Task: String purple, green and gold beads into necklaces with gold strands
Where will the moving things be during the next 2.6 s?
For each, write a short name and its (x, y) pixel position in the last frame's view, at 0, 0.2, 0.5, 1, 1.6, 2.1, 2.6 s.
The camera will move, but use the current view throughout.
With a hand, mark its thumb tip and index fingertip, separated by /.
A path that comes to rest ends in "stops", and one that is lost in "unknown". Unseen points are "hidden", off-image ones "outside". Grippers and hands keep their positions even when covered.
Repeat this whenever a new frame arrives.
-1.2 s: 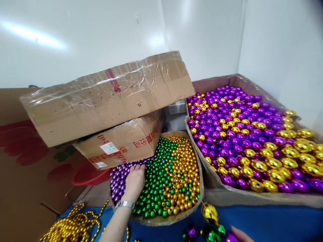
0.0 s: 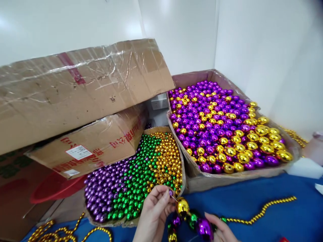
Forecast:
purple, green and gold bead necklace: hidden (203, 224) outside outside outside outside (222, 241)
small purple bead: (171, 193) (185, 198) hidden hidden hidden outside outside
long beading needle: hidden hidden hidden hidden (270, 205) (283, 198) (279, 197)
left hand: (171, 192)/(169, 191) (186, 201)/(185, 199) (238, 240)/(241, 241) outside outside outside outside

